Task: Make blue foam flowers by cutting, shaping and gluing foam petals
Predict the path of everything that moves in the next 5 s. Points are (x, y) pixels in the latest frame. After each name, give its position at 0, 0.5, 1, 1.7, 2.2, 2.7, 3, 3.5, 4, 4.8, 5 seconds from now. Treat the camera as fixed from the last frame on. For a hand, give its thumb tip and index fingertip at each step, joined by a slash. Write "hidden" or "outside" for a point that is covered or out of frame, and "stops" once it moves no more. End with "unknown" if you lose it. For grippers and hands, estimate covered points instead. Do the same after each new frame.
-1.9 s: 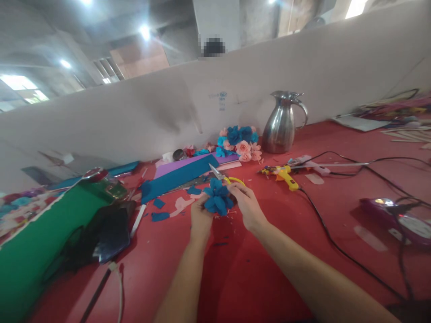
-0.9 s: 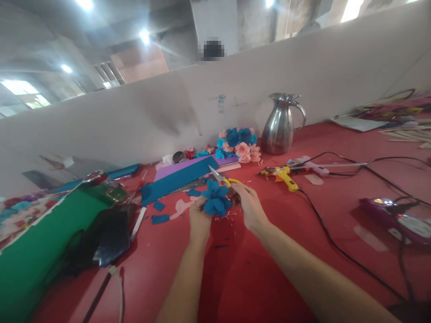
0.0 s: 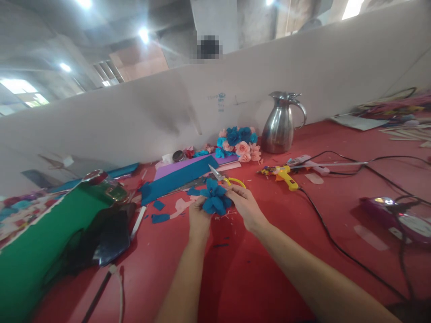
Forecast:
left hand: (216, 202)/(219, 210) (217, 205)/(217, 213) (216, 204)/(216, 210) (213, 199)/(212, 208) (214, 198)/(212, 205) (213, 199)/(209, 208) (213, 198)/(211, 207) stops
right hand: (225, 189)/(227, 197) (232, 182)/(231, 193) (224, 189)/(229, 199) (219, 197)/(223, 204) (217, 200)/(220, 208) (214, 202)/(218, 210) (215, 200)/(218, 211) (213, 204)/(215, 213) (218, 196)/(220, 207) stops

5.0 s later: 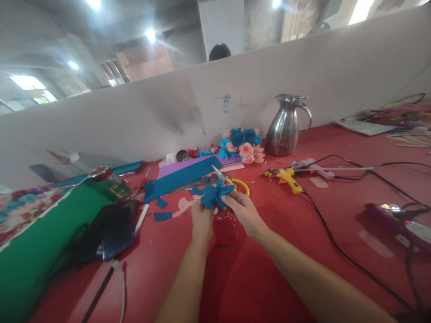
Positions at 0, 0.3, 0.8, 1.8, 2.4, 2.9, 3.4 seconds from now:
blue foam flower: (216, 196) (216, 195) (216, 196) (166, 193) (184, 187) (213, 199) (208, 194)
left hand: (219, 199)/(217, 207) (218, 200)/(217, 204) (218, 199)/(217, 205) (182, 193)/(180, 197) (193, 191)/(190, 193) (214, 197)/(209, 208) (214, 198)/(208, 199)
right hand: (221, 196)/(223, 207) (219, 199)/(224, 207) (221, 196)/(223, 205) (236, 188)/(234, 196) (223, 202)/(217, 199) (232, 195)/(231, 188) (232, 200)/(228, 188)

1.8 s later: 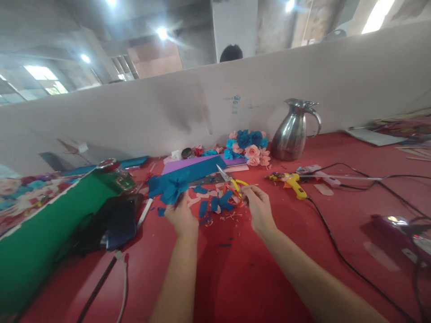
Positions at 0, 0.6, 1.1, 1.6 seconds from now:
blue foam flower: (172, 188) (189, 184) (217, 197) (212, 193)
left hand: (187, 190)/(185, 194) (199, 189)/(195, 190) (219, 196)/(213, 206) (218, 197)/(213, 197)
right hand: (241, 188)/(238, 196) (227, 202)/(221, 198) (237, 195)/(236, 188) (236, 200)/(233, 188)

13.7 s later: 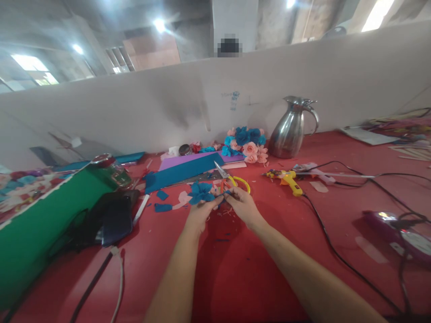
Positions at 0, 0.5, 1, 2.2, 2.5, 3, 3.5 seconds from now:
blue foam flower: (202, 193) (202, 193) (199, 193) (210, 195) (215, 197) (219, 197) (220, 198)
blue foam petal: (224, 196) (225, 195) (222, 195) (232, 210) (232, 214) stops
yellow hot glue gun: (289, 179) (289, 179) (289, 179) (289, 176) (281, 191) (269, 218) (263, 215)
right hand: (224, 194)/(227, 199) (224, 194)/(229, 199) (226, 190)/(231, 200) (285, 189)/(286, 187) (280, 215)/(281, 202) (269, 227)/(270, 226) (260, 224)/(261, 219)

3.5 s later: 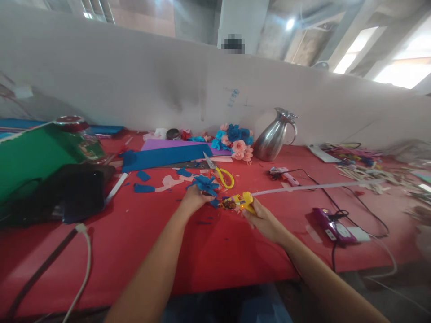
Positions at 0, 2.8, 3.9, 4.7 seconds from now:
blue foam flower: (206, 186) hidden (206, 172) (206, 170)
blue foam petal: (215, 204) (236, 168) (233, 167) (226, 175)
yellow hot glue gun: (245, 203) (256, 178) stops
right hand: (242, 210)/(242, 207) (238, 171)/(238, 172) (238, 169)/(237, 170) (231, 173)/(227, 173)

